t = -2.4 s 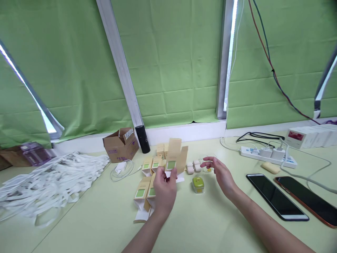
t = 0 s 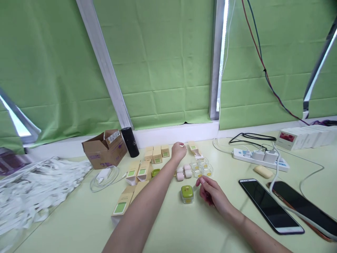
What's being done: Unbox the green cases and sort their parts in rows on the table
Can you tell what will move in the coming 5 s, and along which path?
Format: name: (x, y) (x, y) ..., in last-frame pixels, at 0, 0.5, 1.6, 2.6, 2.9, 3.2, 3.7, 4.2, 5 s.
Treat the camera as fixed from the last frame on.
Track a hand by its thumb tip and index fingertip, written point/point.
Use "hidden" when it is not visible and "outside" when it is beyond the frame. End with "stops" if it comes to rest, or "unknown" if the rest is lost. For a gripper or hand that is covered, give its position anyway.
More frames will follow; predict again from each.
green case lid: (187, 191) (188, 192) (178, 181) (176, 190) (177, 191) (174, 188) (160, 177) (161, 178) (162, 179)
clear plastic case base: (187, 199) (188, 200) (181, 183) (182, 191) (183, 192) (182, 190) (199, 181) (211, 181) (210, 180)
left hand: (187, 145)/(184, 144) (187, 203)/(187, 181) (163, 181)/(169, 180) (169, 191)/(171, 192) (169, 191)/(170, 194) (168, 188)/(167, 189) (156, 177)/(154, 179) (159, 179)/(156, 178) (161, 180)/(158, 179)
right hand: (200, 176)/(198, 186) (196, 176)/(196, 180) (185, 177)/(173, 182) (181, 201)/(178, 183) (178, 202)/(176, 183) (179, 198)/(176, 181) (202, 187)/(198, 174) (217, 185)/(211, 173) (214, 181)/(214, 171)

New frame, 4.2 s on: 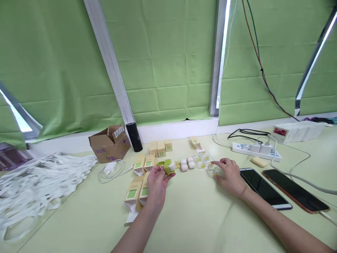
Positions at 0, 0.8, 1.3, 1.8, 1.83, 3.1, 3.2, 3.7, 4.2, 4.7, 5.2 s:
green case lid: (168, 167) (169, 167) (173, 172) (184, 168) stops
white rounded insert: (172, 167) (173, 167) (174, 169) (183, 167) (183, 167) (178, 171) (178, 171) (179, 174) (181, 176) (177, 172) (170, 168)
left hand: (167, 167)/(164, 167) (168, 168)/(165, 168) (173, 170)/(173, 167) (176, 172)/(172, 163) (177, 172)/(173, 163) (175, 177)/(179, 165) (176, 178)/(180, 165) (179, 179)/(183, 169) (180, 180)/(186, 170) (176, 177)/(178, 168) (170, 170)/(169, 164)
right hand: (218, 174)/(212, 164) (215, 170)/(215, 161) (174, 178)/(177, 166) (183, 173)/(185, 165) (183, 173)/(185, 164) (181, 170)/(182, 166) (182, 170)/(181, 166) (183, 173)/(179, 167) (185, 175)/(177, 168) (183, 180)/(178, 166) (184, 173)/(184, 164)

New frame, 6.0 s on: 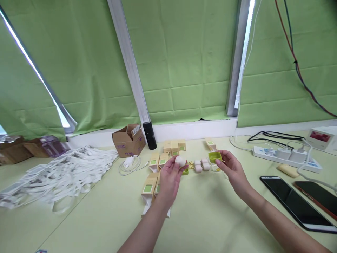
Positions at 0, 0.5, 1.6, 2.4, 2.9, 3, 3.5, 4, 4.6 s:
green case lid: (215, 157) (222, 158) (213, 165) (194, 169) (198, 166) (199, 166) (199, 171) stops
white rounded insert: (181, 161) (208, 172) (211, 174) hidden hidden hidden hidden hidden hidden
left hand: (180, 163)/(179, 157) (209, 178)/(208, 172) (198, 173)/(201, 166) (191, 176)/(190, 167) (194, 165)/(194, 173) (196, 165)/(195, 174) (196, 172)/(197, 181) (195, 175)/(191, 168) (194, 176)/(194, 172)
right hand: (216, 159)/(216, 154) (222, 160)/(223, 156) (214, 170)/(214, 160) (198, 180)/(195, 161) (197, 178)/(198, 160) (199, 175)/(199, 161) (198, 178)/(196, 162) (198, 178)/(201, 167) (198, 179)/(197, 166)

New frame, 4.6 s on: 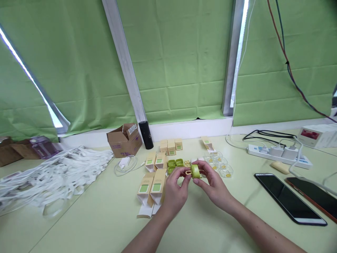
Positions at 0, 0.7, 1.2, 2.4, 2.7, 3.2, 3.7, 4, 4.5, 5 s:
green case lid: (195, 171) (194, 174) (196, 170) (194, 175) (195, 177) (196, 177) (195, 175) (195, 175) (181, 164) (177, 162)
small yellow loop: (189, 172) (188, 175) (192, 173) hidden hidden hidden hidden (197, 178) (197, 170) (188, 169)
left hand: (190, 175)/(190, 171) (189, 176)/(190, 178) (193, 179)/(190, 167) (193, 180)/(193, 168) (193, 181)/(194, 171) (193, 181)/(196, 172) (192, 180)/(192, 169) (192, 179)/(191, 168) (181, 170)/(176, 159) (178, 167)/(172, 157)
right hand: (194, 178)/(192, 165) (193, 180)/(190, 166) (196, 175)/(192, 161) (201, 178)/(191, 174) (203, 177)/(194, 177) (203, 176)/(199, 181) (203, 175)/(199, 181) (204, 175)/(200, 182) (203, 172)/(200, 177) (193, 169)/(191, 173)

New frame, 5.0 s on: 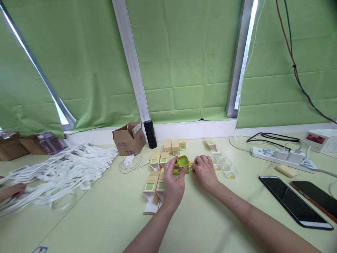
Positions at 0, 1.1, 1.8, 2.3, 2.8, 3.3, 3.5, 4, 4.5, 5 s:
green case lid: (183, 162) (184, 162) (182, 160) (187, 171) (187, 176) stops
left hand: (184, 167)/(178, 157) (180, 161)/(180, 163) (180, 161)/(180, 165) (184, 175)/(187, 181) (182, 181)/(186, 187) (180, 181)/(185, 187) (180, 181)/(185, 186) (181, 179)/(187, 182) (182, 167)/(187, 167) (171, 149)/(172, 149)
right hand: (197, 169)/(195, 172) (198, 192)/(199, 195) (201, 192)/(202, 196) stops

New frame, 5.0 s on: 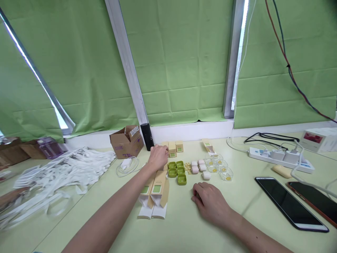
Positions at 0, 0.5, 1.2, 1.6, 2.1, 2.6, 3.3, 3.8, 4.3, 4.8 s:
closed tan carton with green label: (180, 147) (180, 147) (180, 147) (184, 142) (193, 178) (194, 187) (194, 188) (200, 191) (200, 186) (187, 177)
left hand: (167, 152)/(168, 152) (175, 151)/(174, 144) (182, 150)/(181, 143) (182, 147)/(184, 141) (187, 182)/(186, 171) (187, 193)/(188, 174) (182, 192)/(184, 174) (189, 195)/(187, 176) (200, 197)/(194, 183) (183, 182)/(186, 181)
right hand: (196, 196)/(197, 199) (196, 195)/(196, 198) (196, 195)/(195, 197) (197, 194)/(195, 196) (206, 179)/(205, 168) (205, 187)/(200, 172) (206, 184)/(207, 172) (211, 176)/(211, 168) (214, 170)/(211, 162) (200, 190)/(198, 171)

